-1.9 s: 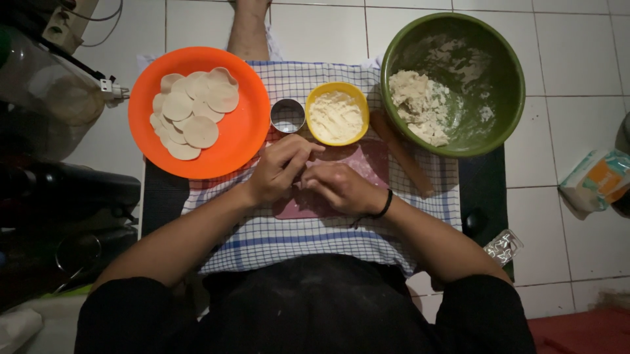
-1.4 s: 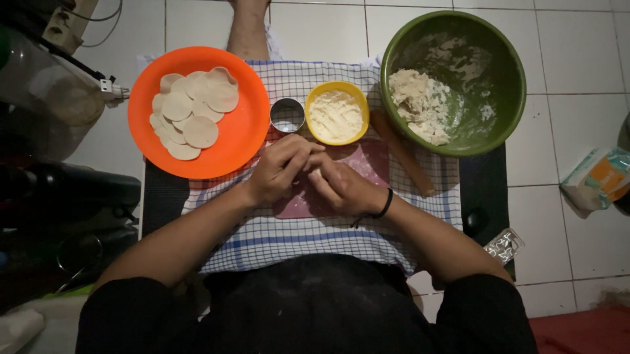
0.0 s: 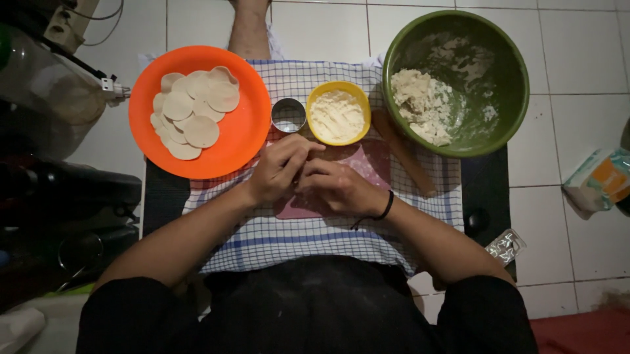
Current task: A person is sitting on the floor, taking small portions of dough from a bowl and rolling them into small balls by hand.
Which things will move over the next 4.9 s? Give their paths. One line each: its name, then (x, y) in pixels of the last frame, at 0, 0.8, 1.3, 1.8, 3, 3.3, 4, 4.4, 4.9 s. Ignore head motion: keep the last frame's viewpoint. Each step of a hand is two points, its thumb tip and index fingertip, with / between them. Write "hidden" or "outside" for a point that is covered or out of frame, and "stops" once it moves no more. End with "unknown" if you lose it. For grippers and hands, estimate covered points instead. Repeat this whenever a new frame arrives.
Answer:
right hand: (308, 190)/(301, 189) (302, 187)/(294, 186) (303, 193)/(297, 184) (306, 192)/(296, 185) (309, 182)/(303, 190) (302, 189)/(293, 178) (304, 185)/(293, 181) (302, 191)/(294, 186) (301, 191)/(295, 186)

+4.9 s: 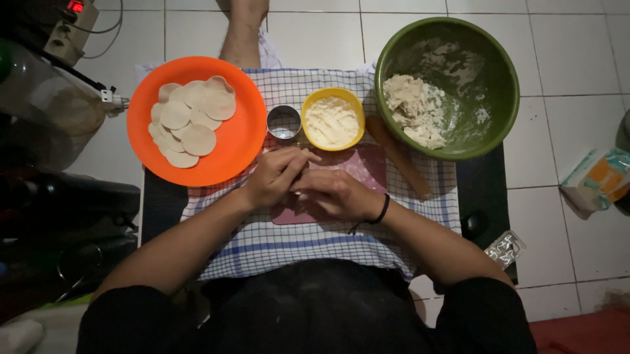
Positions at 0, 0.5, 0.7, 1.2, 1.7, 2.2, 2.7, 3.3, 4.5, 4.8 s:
small piece of dough: hidden hidden hidden hidden hidden (302, 182) (308, 177) (309, 175) (311, 165) (313, 164)
left hand: (302, 155)/(316, 164) (302, 155)/(318, 163) (302, 154)/(319, 161) (298, 151)/(318, 158) (300, 152)/(317, 161) (301, 150)/(314, 163) (302, 152)/(306, 172) (304, 157)/(301, 173) (309, 168)/(309, 159) (308, 169)/(310, 164)
right hand: (300, 196)/(293, 192) (301, 195)/(290, 191) (302, 192)/(288, 185) (297, 204)/(295, 197) (303, 188)/(294, 191) (300, 195)/(295, 179) (308, 176)/(303, 177) (308, 185)/(305, 168) (316, 166)/(315, 164) (319, 160)/(317, 162)

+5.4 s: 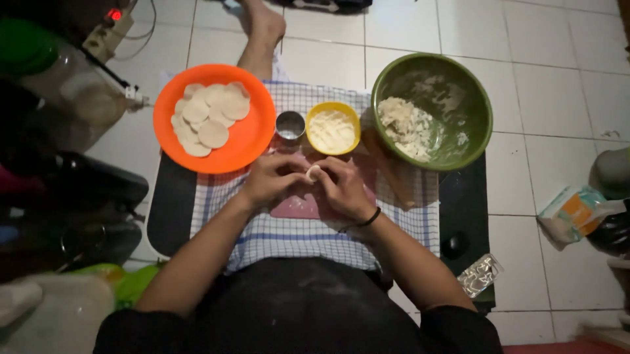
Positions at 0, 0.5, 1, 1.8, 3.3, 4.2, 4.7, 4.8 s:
left hand: (310, 180)/(310, 167) (306, 176)/(309, 160) (306, 175)/(309, 168) (310, 186)/(306, 177) (310, 191)/(309, 179) (309, 186)/(304, 182) (305, 191)/(313, 176) (301, 190)/(309, 176)
right hand: (313, 171)/(309, 170) (309, 181)/(308, 167) (313, 179)/(306, 170) (312, 180)/(309, 174) (312, 185)/(307, 166) (306, 186)/(299, 181) (312, 180)/(311, 190) (308, 188)/(303, 183)

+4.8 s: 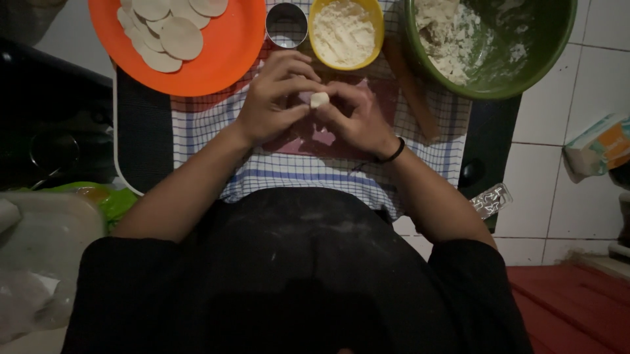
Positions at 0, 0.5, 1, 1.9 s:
small piece of dough: (319, 99) (322, 99) (323, 86) (319, 103)
left hand: (308, 109)/(321, 92) (322, 106)/(326, 93) (321, 114)/(325, 72) (318, 107)/(328, 96)
right hand: (319, 108)/(313, 100) (320, 103)/(312, 105) (324, 99)/(316, 87) (316, 108)/(308, 105)

